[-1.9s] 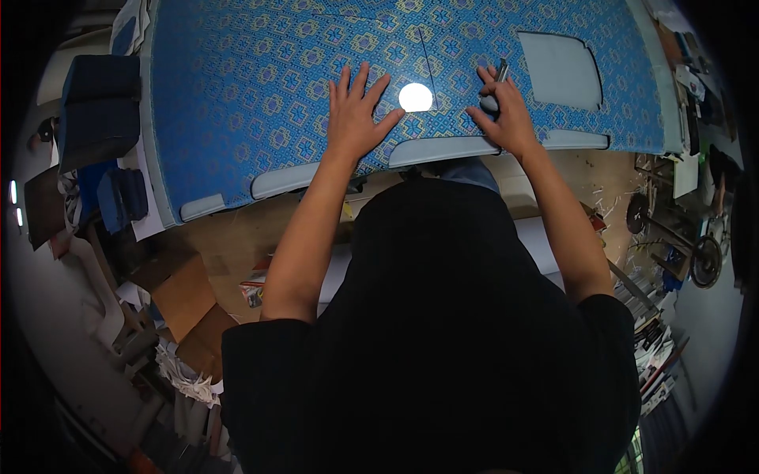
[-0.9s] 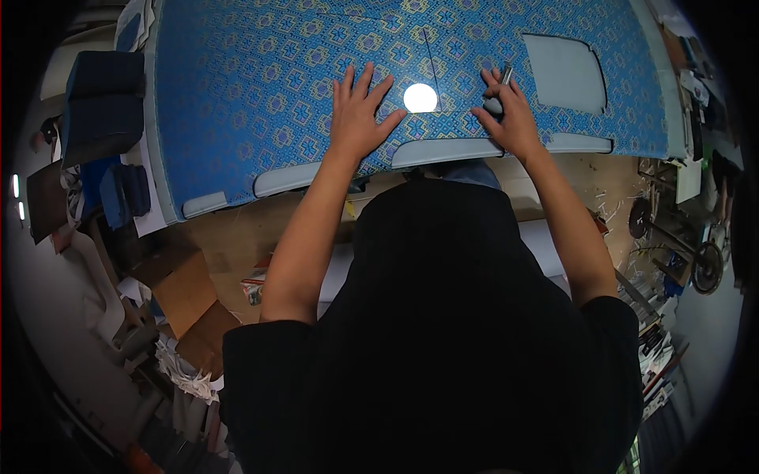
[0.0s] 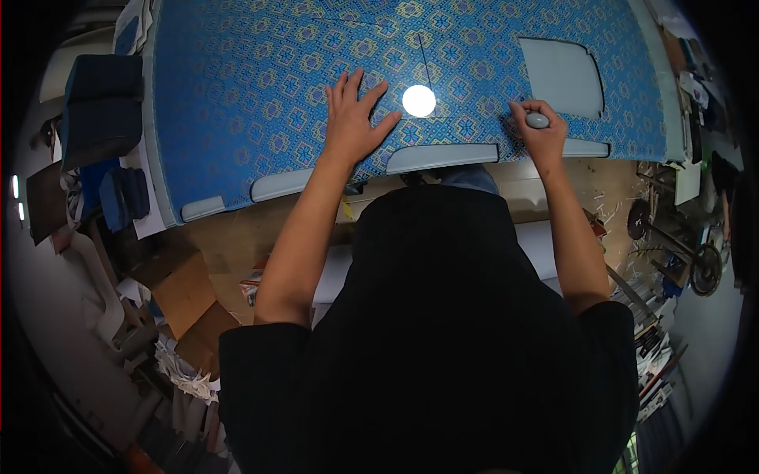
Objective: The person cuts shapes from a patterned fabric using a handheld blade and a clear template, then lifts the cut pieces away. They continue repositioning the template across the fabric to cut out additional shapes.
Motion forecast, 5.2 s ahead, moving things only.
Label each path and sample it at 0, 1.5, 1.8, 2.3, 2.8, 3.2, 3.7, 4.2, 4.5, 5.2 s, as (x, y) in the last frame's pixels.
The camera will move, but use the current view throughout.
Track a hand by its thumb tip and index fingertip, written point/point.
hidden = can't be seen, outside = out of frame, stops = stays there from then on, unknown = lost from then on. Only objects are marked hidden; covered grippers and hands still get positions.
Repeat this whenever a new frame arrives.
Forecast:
grey utility knife: (530, 118) (498, 115) (496, 113) (495, 119) (504, 108) (500, 103) (501, 105) (504, 106) (506, 72) (476, 39)
left hand: (396, 113)/(385, 85) (466, 100)/(458, 47) stops
right hand: (509, 109)/(520, 94) (495, 121)/(503, 112) (493, 118)/(500, 108) (489, 118)/(498, 115) (507, 116)/(501, 101) (504, 107)/(498, 93) (505, 111)/(499, 97) (501, 110)/(500, 100) (499, 77)/(504, 68) (466, 38)/(481, 36)

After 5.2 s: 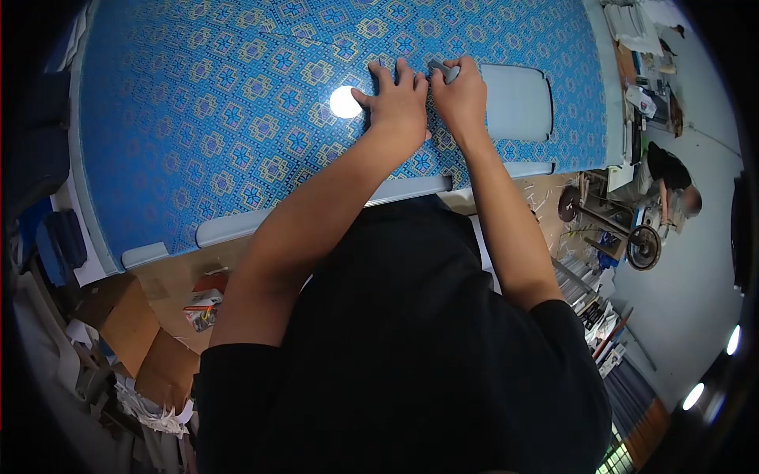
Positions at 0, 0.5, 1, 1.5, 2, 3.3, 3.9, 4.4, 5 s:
grey utility knife: (444, 70) (444, 62) (456, 56) (450, 51) (445, 52) (464, 152) (460, 147) stops
clear template with a centre line: (368, 97) (368, 98) (391, 101) (392, 101) (389, 100) stops
left hand: (424, 133)/(421, 74) (423, 134)/(418, 73) (416, 129)/(430, 73) (411, 132)/(429, 73) (407, 131)/(426, 76) (432, 120)/(429, 70) stops
right hand: (433, 69)/(448, 66) (434, 60)/(450, 58) (453, 60)/(452, 50) (451, 58)/(447, 51) (444, 60)/(437, 54) (457, 150)/(468, 148) (454, 147)/(466, 143) stops

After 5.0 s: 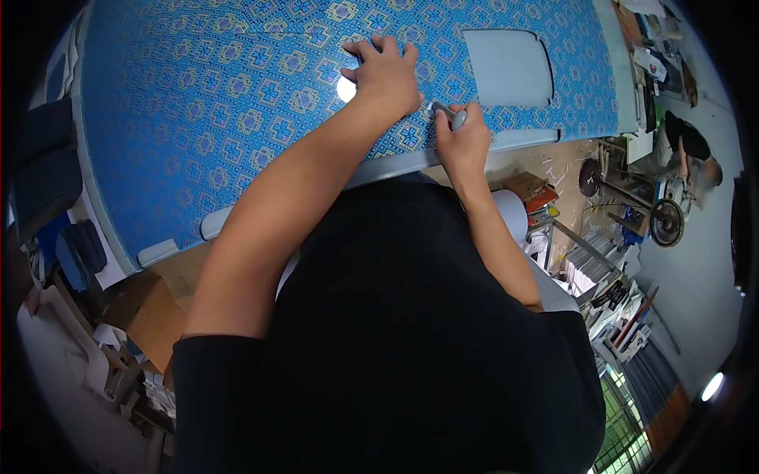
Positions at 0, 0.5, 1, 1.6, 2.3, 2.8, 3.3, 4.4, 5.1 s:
grey utility knife: (449, 114) (450, 107) (437, 45) (432, 27) (418, 16) (411, 19) hidden hidden hidden
clear template with a centre line: (365, 78) (365, 77) (362, 79) (358, 79) (363, 78) (362, 77) (345, 90) (346, 79) (343, 85)
left hand: (413, 92)/(404, 45) (415, 93)/(404, 45) (415, 94)/(407, 46) (410, 95)/(403, 47) (385, 89)/(356, 45) (386, 86)/(356, 42) (384, 87)/(353, 44) (379, 88)/(327, 61) (374, 90)/(325, 59)
right hand: (440, 112)/(454, 110) (441, 105)/(454, 101) (429, 47)/(441, 39) (424, 35)/(429, 23) (414, 26)/(410, 15) (409, 28)/(407, 16) unknown

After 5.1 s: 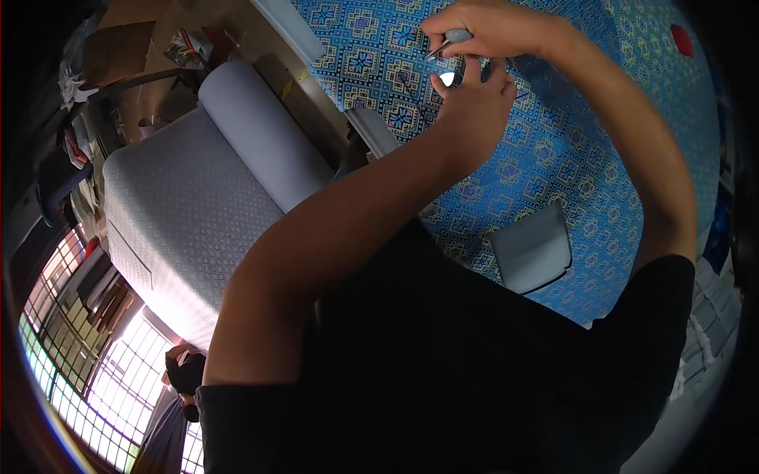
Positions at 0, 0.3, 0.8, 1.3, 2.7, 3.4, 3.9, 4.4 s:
grey utility knife: hidden hidden (432, 31) (543, 185) (472, 203) (453, 177) (434, 138) (415, 91)

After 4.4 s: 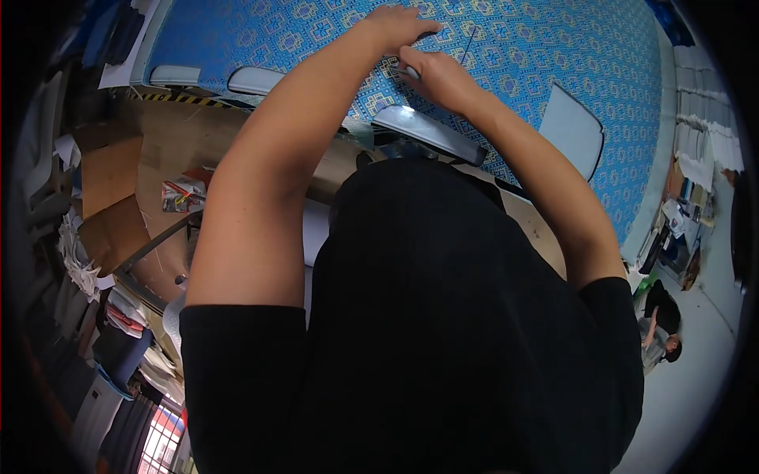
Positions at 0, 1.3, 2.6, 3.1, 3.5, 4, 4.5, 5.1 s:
grey utility knife: (409, 70) (570, 88) (581, 85) (581, 85) (559, 65) (367, 28) (314, 47) (316, 44)
clear template with a centre line: hidden (571, 79) (578, 79) (577, 77) (560, 58) (369, 20) (312, 30) (312, 28)
blue patterned fabric piece: hidden (464, 67) outside outside stops
right hand: (406, 77)/(402, 64) (563, 91)/(574, 83) (566, 93)/(575, 84) (565, 94)/(574, 83) (546, 78)/(555, 63) (358, 47)/(361, 28) (313, 72)/(312, 46) (316, 70)/(310, 46)

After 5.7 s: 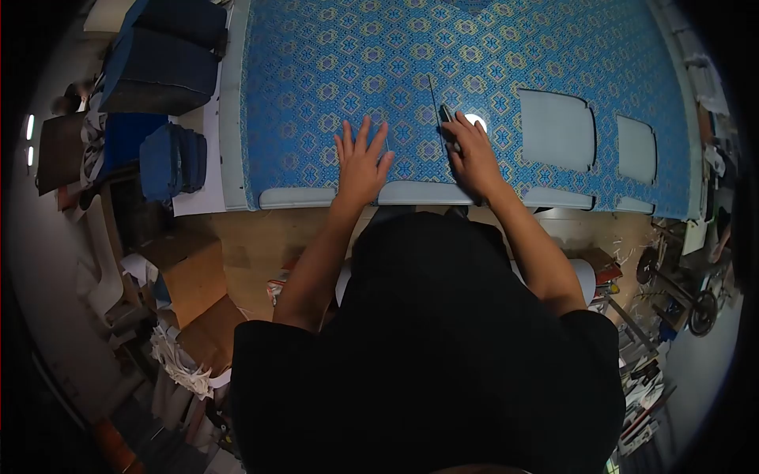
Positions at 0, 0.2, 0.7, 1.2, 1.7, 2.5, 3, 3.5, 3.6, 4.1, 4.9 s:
grey utility knife: (449, 124) (467, 127) (480, 141) stops
right hand: (453, 146)/(444, 125) (460, 131)/(463, 109) (459, 156)/(467, 133) (462, 158)/(472, 147) (462, 159)/(472, 150) (462, 159)/(472, 149) (461, 158)/(472, 150) (462, 159)/(471, 149) (462, 159)/(471, 149) (462, 158)/(471, 136) (461, 159)/(471, 136)

